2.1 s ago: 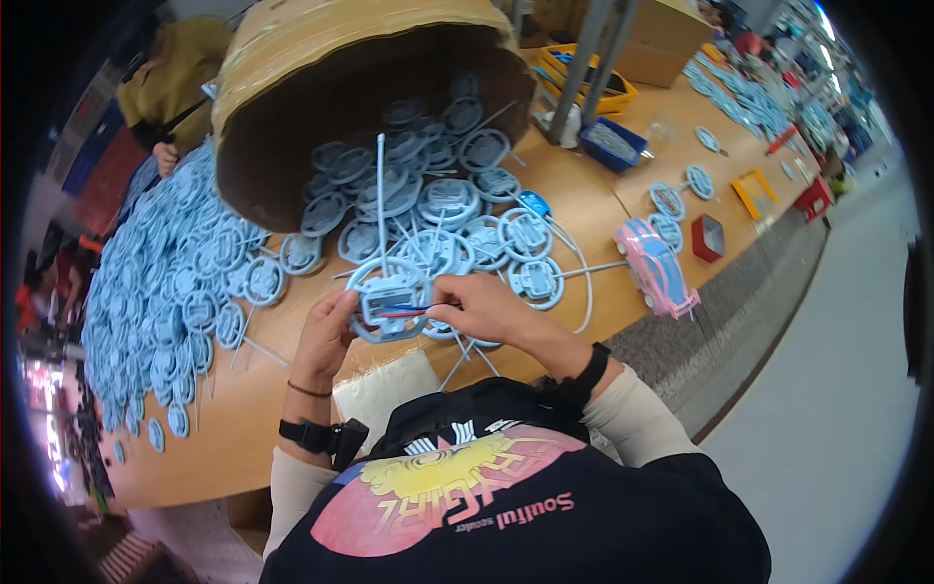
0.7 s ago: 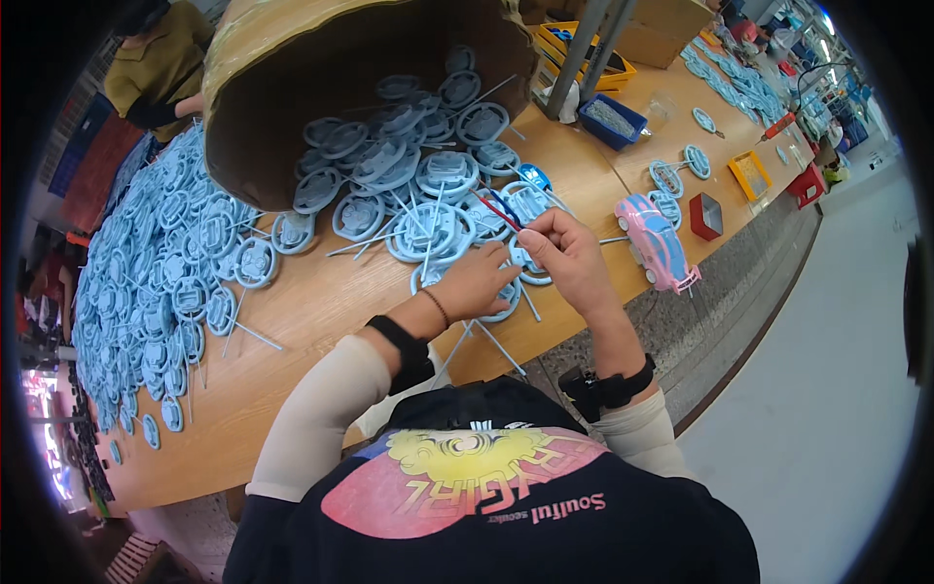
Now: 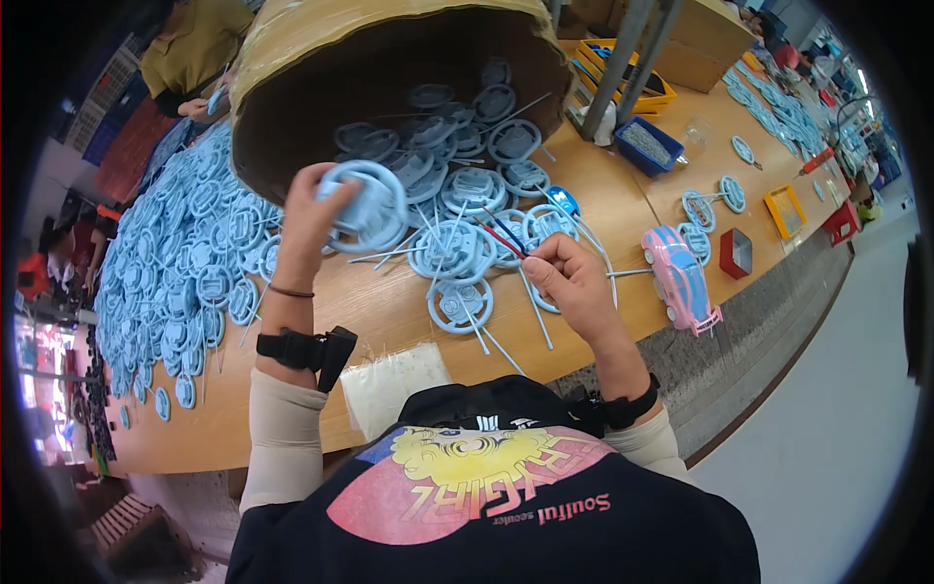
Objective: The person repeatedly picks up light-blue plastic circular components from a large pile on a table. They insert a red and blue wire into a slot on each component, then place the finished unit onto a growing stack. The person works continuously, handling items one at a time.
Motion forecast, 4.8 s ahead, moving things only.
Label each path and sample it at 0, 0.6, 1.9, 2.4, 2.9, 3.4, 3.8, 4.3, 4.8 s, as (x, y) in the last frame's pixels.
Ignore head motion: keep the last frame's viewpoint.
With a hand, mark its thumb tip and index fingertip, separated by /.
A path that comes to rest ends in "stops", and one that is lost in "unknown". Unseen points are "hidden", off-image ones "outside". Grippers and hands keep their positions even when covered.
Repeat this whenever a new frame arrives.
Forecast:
red and blue wire probe: (505, 239) (455, 241) (434, 307) (414, 317) (431, 290) (444, 294) (424, 302) stops
light-blue plastic wheel with antenna: (362, 206) (442, 292) (421, 293) (356, 323) hidden hidden hidden hidden hidden
light-blue plastic wheel with antenna: (342, 197) (342, 197) (342, 197) (342, 197) (342, 197) (348, 192) (378, 297) (395, 290) (412, 286)
left hand: (356, 185)/(345, 170) (415, 276)/(432, 259) (380, 280)/(408, 277) (324, 308)/(346, 308) (220, 243)/(217, 240) (344, 217)/(343, 196) (355, 294)/(364, 291) (366, 293)/(378, 282) (377, 289)/(391, 274)
right hand: (528, 265)/(532, 267) (476, 262)/(480, 267) (462, 311)/(474, 306) (441, 318)/(456, 313) (453, 296)/(464, 297) (463, 301)/(473, 300) (449, 309)/(460, 304) (461, 305)/(475, 299) (456, 311)/(470, 305)

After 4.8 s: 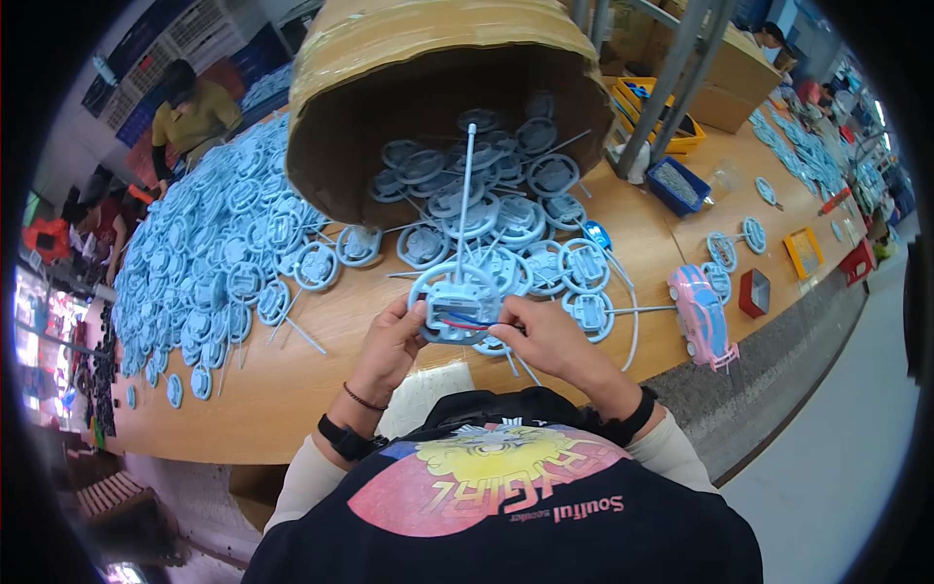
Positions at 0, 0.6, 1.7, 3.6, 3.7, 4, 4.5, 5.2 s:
red and blue wire probe: (468, 324) (449, 329) (487, 302) (461, 324) (461, 325) (452, 324) (452, 313) (482, 308)
light-blue plastic wheel with antenna: (455, 196) (455, 196) (459, 196) (449, 309) (449, 309) (440, 305) (439, 297) hidden
left hand: (419, 304)/(433, 292) (399, 304)/(429, 294) (482, 215)/(456, 182) (414, 296)/(441, 292) (415, 297)/(443, 292) (404, 297)/(434, 289) (403, 291)/(416, 284) (355, 258)/(315, 241)
right hand: (494, 332)/(507, 327) (474, 336)/(486, 330) (508, 313)/(516, 313) (490, 329)/(497, 323) (490, 330)/(497, 324) (480, 329)/(488, 327) (474, 322)/(483, 321) (501, 315)/(507, 317)

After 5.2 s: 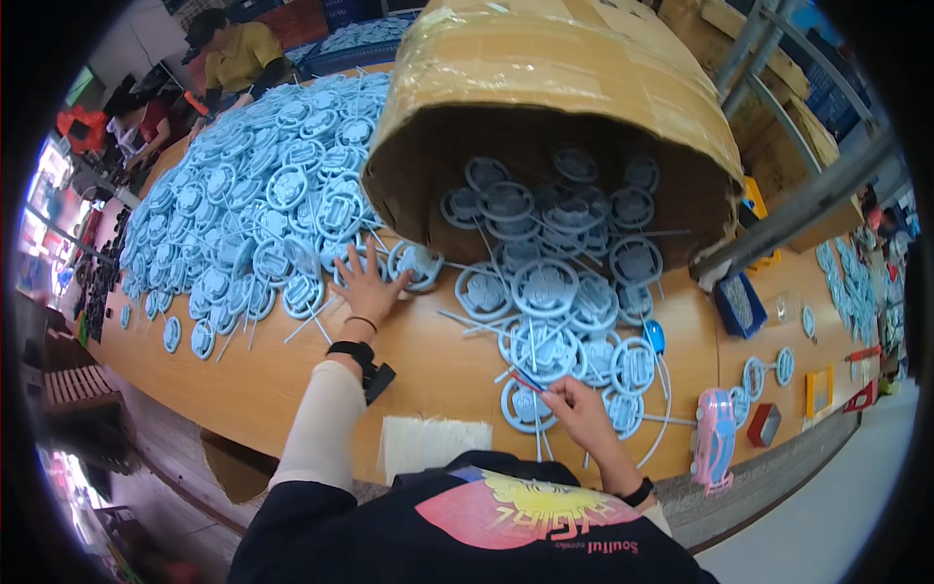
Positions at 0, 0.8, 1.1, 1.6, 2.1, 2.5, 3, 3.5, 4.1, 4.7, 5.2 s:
red and blue wire probe: (528, 383) hidden hidden hidden hidden (563, 343) (575, 331) (548, 359) (514, 399) (497, 414) (479, 421)
light-blue plastic wheel with antenna: (544, 350) hidden hidden hidden hidden (516, 395) (534, 361) (509, 347) (502, 375) (476, 387) (435, 394)
left hand: (407, 273)/(368, 240) (402, 223)/(384, 197) (478, 325)/(470, 306) (549, 356)/(552, 328) (530, 411)/(544, 388) (517, 421)/(547, 417) (496, 348)/(525, 352) (475, 355)/(482, 352) (470, 373)/(482, 358) (447, 376)/(470, 366) (409, 379)/(433, 374)
right hand: (545, 398)/(549, 399) (563, 385)/(561, 383) (583, 374)/(579, 374) (599, 370)/(599, 364) (606, 344)/(613, 317) (577, 369)/(579, 365) (572, 353)/(572, 350) (558, 369)/(558, 366) (541, 415)/(550, 407) (525, 427)/(530, 419) (501, 429)/(508, 421)

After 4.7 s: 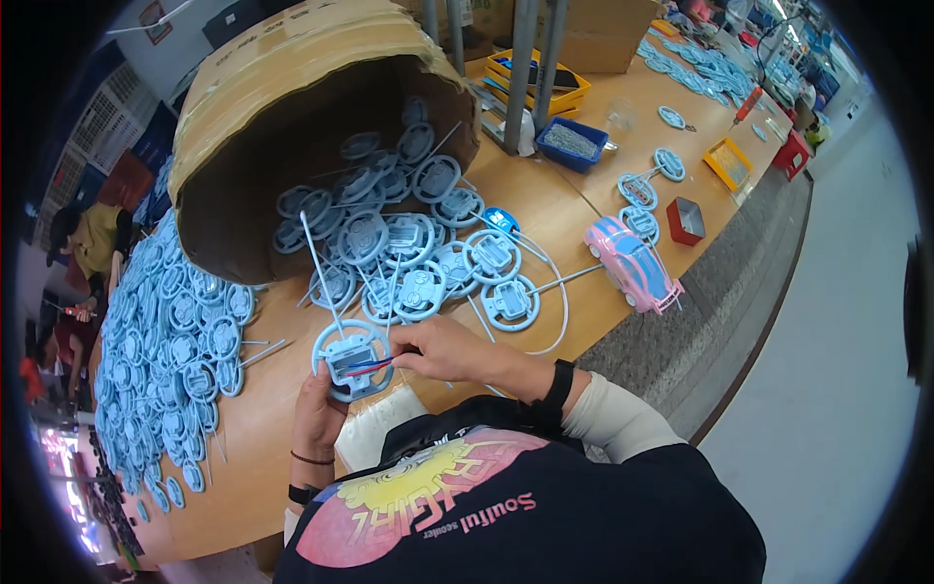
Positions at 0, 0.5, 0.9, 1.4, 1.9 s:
red and blue wire probe: (369, 366) (373, 385) (383, 359) (422, 329) (416, 266)
light-blue plastic wheel with antenna: (352, 359) (337, 389) (152, 323) hidden hidden
light-blue plastic wheel with antenna: (362, 238) (362, 238) (362, 238) (372, 233) (365, 304)
left hand: (319, 363)/(337, 346) (307, 388)/(328, 374) (168, 349)/(178, 327) (368, 254)/(372, 236) (381, 305)/(372, 296)
right hand: (400, 363)/(403, 354) (395, 380)/(399, 370) (408, 359)/(415, 354) (445, 337)/(443, 326) (426, 302)/(427, 281)

